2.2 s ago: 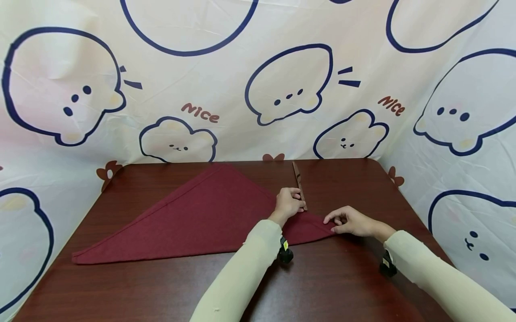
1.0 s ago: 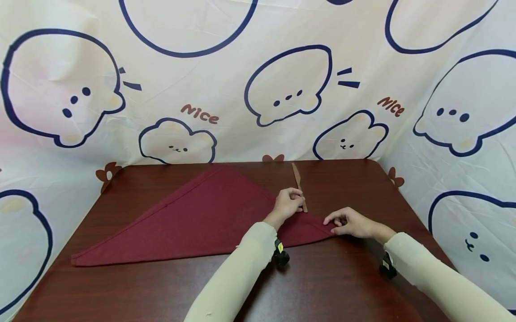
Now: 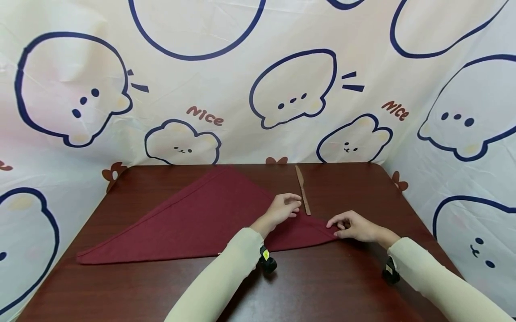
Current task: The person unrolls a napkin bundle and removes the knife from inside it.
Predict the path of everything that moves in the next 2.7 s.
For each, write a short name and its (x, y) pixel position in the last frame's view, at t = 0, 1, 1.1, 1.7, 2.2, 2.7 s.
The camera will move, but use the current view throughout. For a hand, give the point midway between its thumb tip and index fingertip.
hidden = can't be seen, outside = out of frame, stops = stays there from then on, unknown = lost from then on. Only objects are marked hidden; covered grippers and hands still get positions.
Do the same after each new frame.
left hand: (296, 201) (290, 210) (289, 212) (281, 218) (275, 220) unknown

